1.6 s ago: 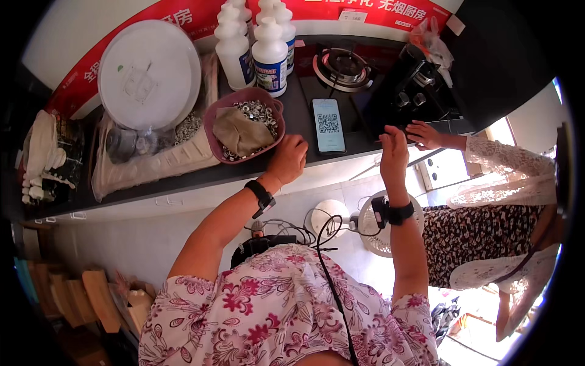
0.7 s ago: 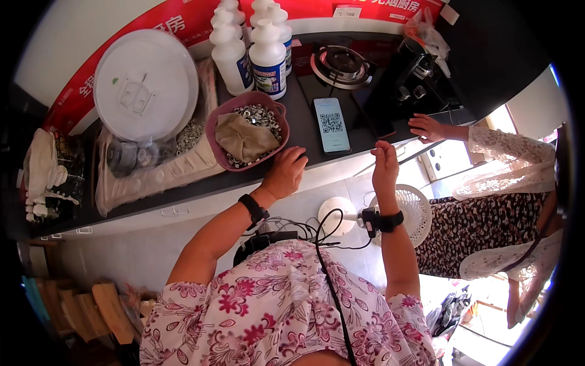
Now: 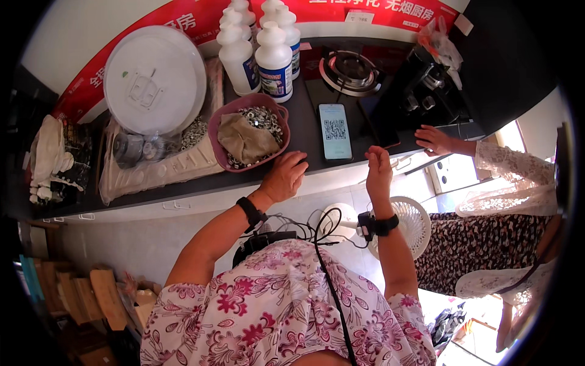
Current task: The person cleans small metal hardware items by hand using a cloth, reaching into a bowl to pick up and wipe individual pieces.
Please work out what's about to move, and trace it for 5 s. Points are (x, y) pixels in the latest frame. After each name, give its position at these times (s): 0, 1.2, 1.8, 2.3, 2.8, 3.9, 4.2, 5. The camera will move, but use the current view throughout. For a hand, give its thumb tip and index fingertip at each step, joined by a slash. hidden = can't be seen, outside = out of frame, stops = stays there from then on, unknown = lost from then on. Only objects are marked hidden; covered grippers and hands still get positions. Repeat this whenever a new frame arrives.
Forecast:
beige cloth: (246, 139) (239, 131) (229, 141) (229, 163) (256, 169) (284, 133) (283, 131) (255, 137)
left hand: (301, 175)/(306, 166) (214, 171)/(218, 163) (220, 145)/(217, 123) (217, 146)/(226, 133) (228, 162)/(230, 144) (243, 158)/(244, 150) (244, 156)/(245, 149) (237, 135)/(239, 135)
right hand: (373, 154)/(372, 150) (249, 152)/(252, 147) (242, 137)/(241, 138) (248, 158)/(240, 160) (257, 174)/(243, 159) (291, 120)/(278, 116) (290, 117)/(277, 114) (247, 145)/(244, 132)

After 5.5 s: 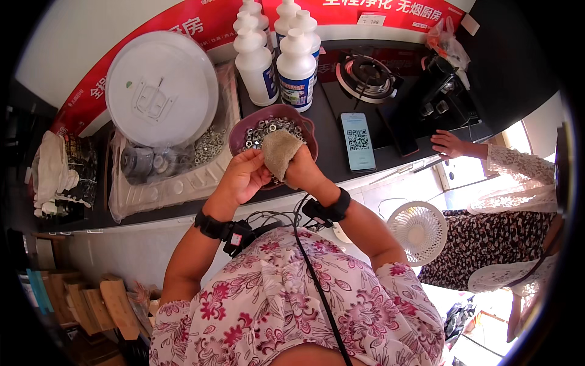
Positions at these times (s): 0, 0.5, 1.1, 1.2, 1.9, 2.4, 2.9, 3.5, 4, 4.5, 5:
left hand: (261, 152)/(264, 154) (256, 151)/(264, 150) (255, 151)/(264, 151) (256, 152)/(266, 150) (257, 152)/(267, 149) (258, 150)/(269, 148) (261, 151)/(271, 152) (266, 150)/(276, 151) (264, 149)/(277, 151) (261, 147)/(271, 151) (258, 150)/(270, 152)

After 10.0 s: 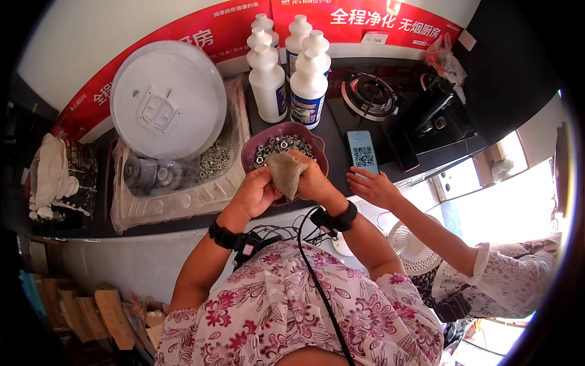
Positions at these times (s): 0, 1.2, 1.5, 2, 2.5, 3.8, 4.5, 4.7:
beige cloth: (286, 173) (286, 173) (287, 172) (288, 174) (293, 170) (312, 154) (309, 156) (306, 156)
left hand: (272, 167)/(280, 168) (271, 167)/(279, 168) (273, 168)/(280, 169) (272, 170)/(281, 166) (271, 164)/(282, 167) (212, 157)/(213, 154) (275, 177)/(275, 172) (272, 176)/(273, 174)
right hand: (280, 179)/(279, 161) (281, 180)/(279, 162) (282, 179)/(281, 162) (282, 182)/(279, 164) (286, 173)/(280, 159) (303, 154)/(301, 144) (300, 153)/(296, 146) (295, 158)/(295, 144)

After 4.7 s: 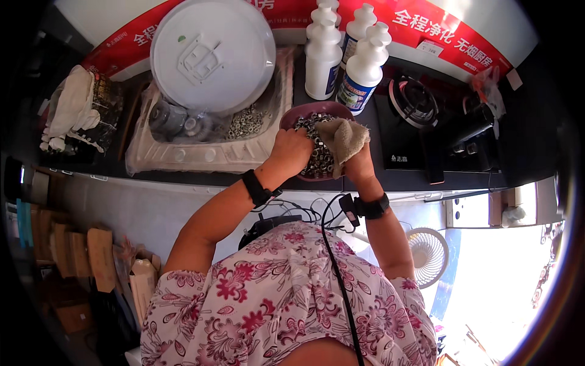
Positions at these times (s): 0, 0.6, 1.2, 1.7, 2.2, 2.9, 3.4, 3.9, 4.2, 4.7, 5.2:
beige cloth: (344, 140) (341, 138) (330, 148) stops
left hand: (304, 150)/(306, 149) (307, 146)/(308, 142) (313, 141)/(318, 142) (312, 141)/(319, 143) (312, 141)/(317, 148) (312, 141)/(316, 148) (308, 138)/(313, 144) (313, 140)/(317, 146) stops
right hand: (333, 138)/(336, 125) (337, 135)/(335, 124) (319, 154)/(320, 137) (315, 157)/(316, 137) (316, 155)/(320, 136) (319, 154)/(320, 135) (315, 156)/(318, 135) (319, 153)/(322, 133) (313, 158)/(316, 135) (318, 153)/(321, 136) (317, 156)/(319, 135)

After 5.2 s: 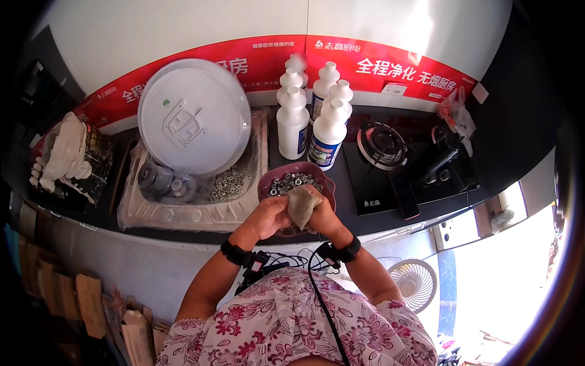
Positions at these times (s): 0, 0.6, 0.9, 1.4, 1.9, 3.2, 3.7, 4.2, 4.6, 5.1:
beige cloth: (302, 204) (304, 203) (301, 204) (300, 205) (304, 203) (301, 205) (300, 205) (304, 203) (302, 205) (324, 192)
left hand: (288, 199)/(294, 203) (287, 198)/(293, 202) (288, 198)/(293, 203) (286, 196)/(293, 201) (289, 197)/(294, 202) (286, 198)/(294, 203) (285, 195)/(293, 202) (288, 195)/(297, 201) (288, 194)/(296, 201) (273, 185)/(278, 189)
right hand: (294, 212)/(293, 194) (293, 210)/(293, 194) (292, 212)/(294, 193) (290, 213)/(292, 195) (294, 209)/(297, 194) (292, 212)/(294, 195) (291, 214)/(292, 197) (292, 212)/(296, 195) (292, 213)/(297, 195) (317, 186)/(312, 183)

